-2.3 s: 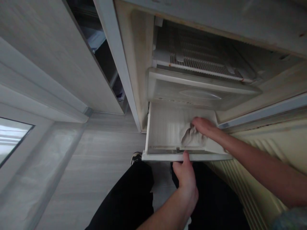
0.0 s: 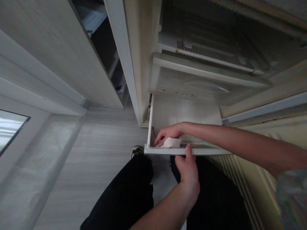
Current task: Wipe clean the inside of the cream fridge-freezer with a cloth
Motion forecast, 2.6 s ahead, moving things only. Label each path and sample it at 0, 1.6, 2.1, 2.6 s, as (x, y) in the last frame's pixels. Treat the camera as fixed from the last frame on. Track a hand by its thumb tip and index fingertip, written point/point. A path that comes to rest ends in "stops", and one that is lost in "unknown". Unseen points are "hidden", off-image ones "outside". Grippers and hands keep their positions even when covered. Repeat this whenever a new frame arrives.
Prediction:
white cleaning cloth: (169, 142) hidden hidden (211, 191)
translucent white freezer drawer: (186, 128) (189, 109) (186, 105) (186, 105)
translucent white freezer drawer: hidden hidden (182, 115) (177, 120)
left hand: (187, 144)/(187, 143) (191, 109)/(190, 114) (179, 112)/(180, 114) (174, 120)/(175, 122)

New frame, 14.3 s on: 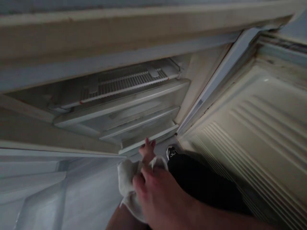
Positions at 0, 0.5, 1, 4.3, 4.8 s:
white cleaning cloth: (132, 185) (148, 167) (181, 146) hidden hidden
right hand: (139, 192)/(133, 190) (155, 164)/(151, 160) (186, 129)/(186, 122) (129, 152)/(129, 153) (97, 147)/(97, 150)

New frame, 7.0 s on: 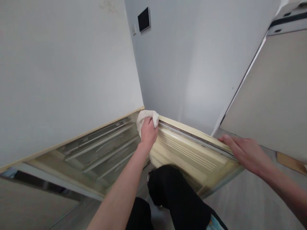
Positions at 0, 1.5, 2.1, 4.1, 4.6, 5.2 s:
white cleaning cloth: (146, 119) (230, 148) (214, 155) hidden (184, 172) (190, 147)
cream ribbed freezer door: (192, 153) (177, 141) (178, 140) (175, 134) (179, 138) (175, 139)
left hand: (156, 123)/(157, 120) (238, 152)/(238, 146) (225, 157)/(223, 159) unknown
right hand: (221, 136)/(220, 148) (216, 120)/(216, 133) (215, 120)/(217, 134) (212, 125)/(218, 135) (212, 126)/(216, 135) (215, 126)/(218, 137)

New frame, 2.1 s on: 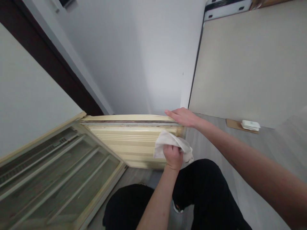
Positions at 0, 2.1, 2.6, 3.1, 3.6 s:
white cleaning cloth: (172, 144) hidden (150, 169) (150, 143) (151, 147)
cream ribbed freezer door: (137, 141) (136, 131) (139, 135) (133, 139) (133, 139)
right hand: (163, 111)/(172, 123) (162, 116)/(172, 124) (162, 117)/(171, 124) (165, 116)/(173, 125) (165, 119)/(173, 128)

